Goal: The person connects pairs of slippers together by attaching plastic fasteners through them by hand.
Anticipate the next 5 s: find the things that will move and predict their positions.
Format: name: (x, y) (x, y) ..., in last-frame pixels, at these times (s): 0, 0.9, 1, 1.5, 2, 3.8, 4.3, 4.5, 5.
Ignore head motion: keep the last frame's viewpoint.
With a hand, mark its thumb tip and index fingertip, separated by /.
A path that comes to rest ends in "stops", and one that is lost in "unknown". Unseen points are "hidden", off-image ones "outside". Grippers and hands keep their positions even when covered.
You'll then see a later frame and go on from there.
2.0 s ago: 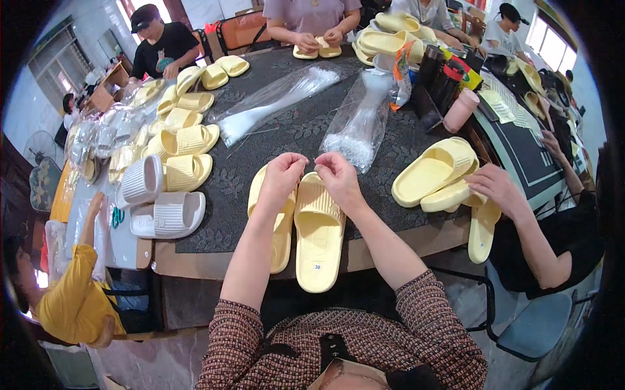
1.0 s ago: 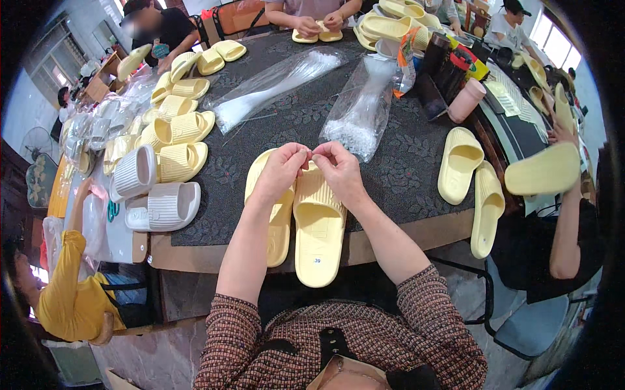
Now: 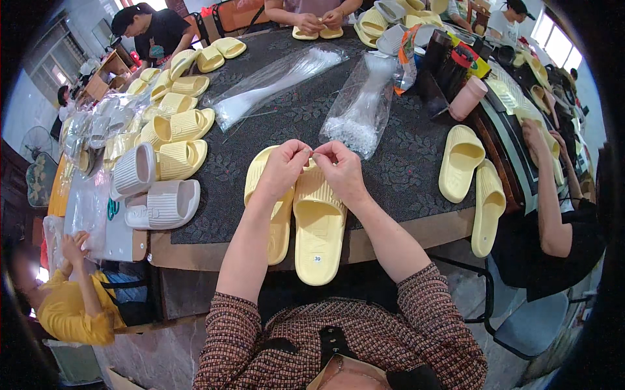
pale yellow slipper: (269, 205) (269, 205) (269, 205) (269, 205) (269, 205) (420, 146) (431, 133) stops
pale yellow slipper: (319, 222) (319, 222) (319, 222) (319, 222) (319, 222) (465, 146) (478, 171) (477, 174) (476, 177)
left hand: (308, 150)/(311, 153) (312, 155)/(312, 158) (311, 155)/(311, 158) (309, 151)/(310, 153) (308, 152)/(310, 153) (151, 182)/(149, 175) (133, 191)/(125, 190) (135, 188)/(122, 192) (147, 183)/(149, 174)
right hand: (318, 155)/(318, 154) (318, 157)/(319, 156) (318, 158)/(318, 156) (316, 154)/(317, 153) (317, 157)/(318, 155) (444, 155)/(444, 148) (475, 168)/(479, 162) (471, 170)/(472, 164) (462, 175)/(462, 169)

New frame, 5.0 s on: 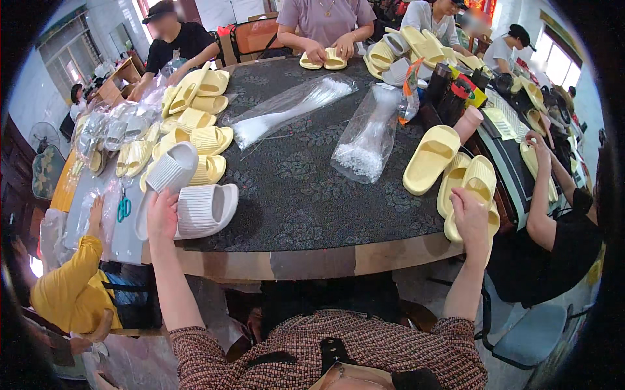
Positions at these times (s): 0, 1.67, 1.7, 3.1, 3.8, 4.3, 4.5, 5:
light gray slipper: (166, 180) (266, 222) (266, 222) (483, 159) (492, 166) stops
light gray slipper: (193, 212) (333, 232) (333, 232) (518, 167) (514, 191) stops
pale yellow slipper: (202, 170) (202, 170) (202, 170) (202, 170) (202, 170) (196, 174) (214, 194) (283, 208)
pale yellow slipper: hidden (163, 176) (163, 176) (163, 176) (163, 176) (167, 173) (183, 186) (230, 194)
left hand: (165, 190)/(167, 182) (281, 238)/(271, 216) (280, 242)/(271, 218) (257, 238)/(258, 236) (210, 203)/(203, 195) (171, 180)/(152, 173) (179, 190)/(161, 177) (234, 207)/(206, 179)
right hand: (456, 195)/(457, 190) (354, 181)/(352, 171) (356, 180)/(355, 168) (505, 160)/(503, 159) (437, 159)/(433, 151) (376, 221)/(372, 214) (377, 222)/(372, 217) (317, 223)/(311, 219)

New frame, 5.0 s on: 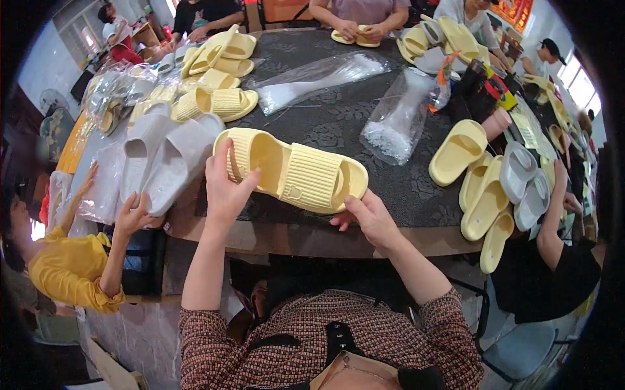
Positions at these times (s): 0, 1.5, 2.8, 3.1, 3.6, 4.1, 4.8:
pale yellow slipper: (308, 179) (343, 184) stops
pale yellow slipper: (254, 158) (302, 181) (312, 170) stops
left hand: (256, 173)/(229, 141) (291, 180)/(291, 147) (313, 197)/(312, 175) (311, 198)/(311, 176) (309, 197)/(311, 176) (290, 195)/(287, 176) (339, 215)/(336, 189)
right hand: (344, 199)/(337, 194) (383, 111)/(379, 112) (394, 143)/(393, 136) (391, 146)/(390, 138) (392, 145)/(393, 144) (384, 155)/(388, 149) (324, 239)/(323, 229)

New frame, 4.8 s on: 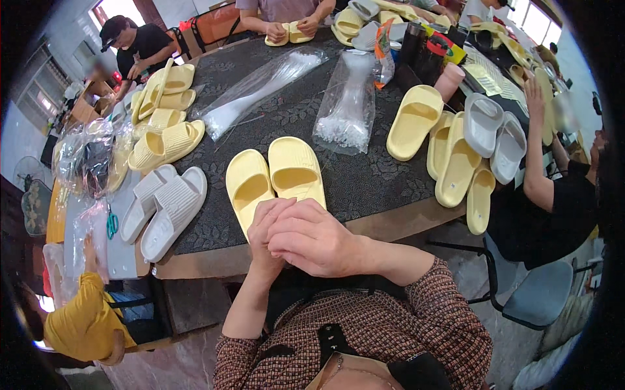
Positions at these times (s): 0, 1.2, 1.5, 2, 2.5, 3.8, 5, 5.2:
thin clear plastic fastener: hidden (278, 223) (287, 228) (294, 235) (285, 285) (290, 166) (260, 143) (263, 153)
left hand: (296, 223)/(288, 198) (228, 234)/(231, 222) (242, 232)/(240, 220) (255, 235)/(249, 232) (252, 244)/(253, 242) (286, 192)/(261, 176) (288, 190)/(268, 177) (286, 196)/(269, 188)
right hand: (281, 253)/(274, 245) (323, 218)/(315, 209) (331, 232)/(325, 222) (336, 231)/(331, 224) (318, 273)/(308, 265) (315, 158)/(310, 152) (270, 129)/(269, 128) (275, 136)/(273, 133)

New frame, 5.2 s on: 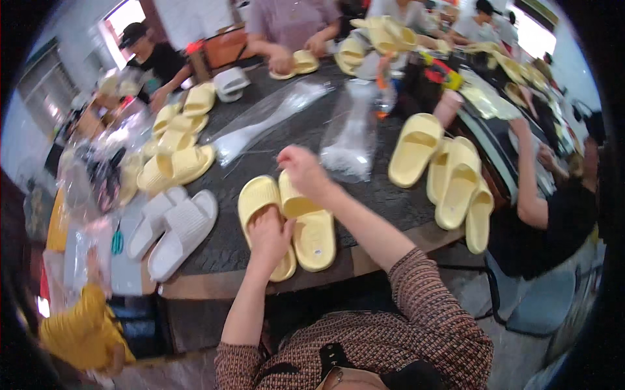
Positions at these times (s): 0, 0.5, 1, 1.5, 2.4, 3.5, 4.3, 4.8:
thin clear plastic fastener: (271, 180) (277, 209) (276, 178) (268, 184) (282, 180) (280, 183) (283, 186) (284, 190)
left hand: (293, 222)/(276, 213) (290, 239)/(282, 230) (278, 180)/(282, 181) (266, 189)/(267, 189) (275, 180)/(278, 179) (275, 181)/(279, 184) (280, 184)/(282, 186) (280, 190)/(283, 193)
right hand: (283, 164)/(281, 161) (281, 186)/(280, 184) (285, 180)/(286, 175) (281, 183)/(282, 178) (287, 186)/(287, 182) (286, 187)/(286, 183) (289, 187)/(289, 186) (290, 190)/(290, 188)

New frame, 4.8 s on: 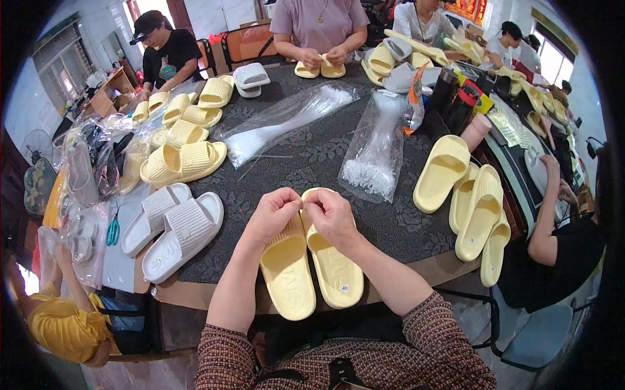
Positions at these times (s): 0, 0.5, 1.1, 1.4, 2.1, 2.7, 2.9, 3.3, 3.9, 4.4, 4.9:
pale yellow slipper: (334, 253) (334, 253) (334, 253) (334, 253) (334, 253) (346, 230) (350, 231) (467, 181) (516, 186) stops
pale yellow slipper: (286, 263) (286, 263) (286, 263) (286, 263) (286, 263) (305, 255) (311, 257) (427, 214) (485, 165) stops
thin clear plastic fastener: (302, 203) (303, 199) (306, 202) (309, 194) (284, 178) hidden hidden hidden hidden hidden hidden
light gray slipper: hidden hidden hidden hidden hidden hidden hidden hidden (135, 195) (135, 195) (140, 182)
left hand: (298, 203)/(300, 206) (300, 199)/(302, 202) (302, 202)/(303, 203) (302, 195)/(304, 196) (271, 181)/(275, 178) (252, 178)/(255, 173) (253, 178)/(257, 173) (257, 180)/(259, 175) (268, 181)/(272, 177) (254, 175)/(255, 169) (138, 185)/(121, 172)
right hand: (309, 204)/(309, 202) (310, 202)/(311, 202) (310, 203)/(311, 205) (312, 201)/(311, 197) (316, 217)/(310, 205) (322, 248)/(323, 242) (327, 247)/(329, 242) (455, 201)/(457, 202) (453, 164)/(447, 159) (302, 228)/(296, 224) (293, 244)/(290, 239)

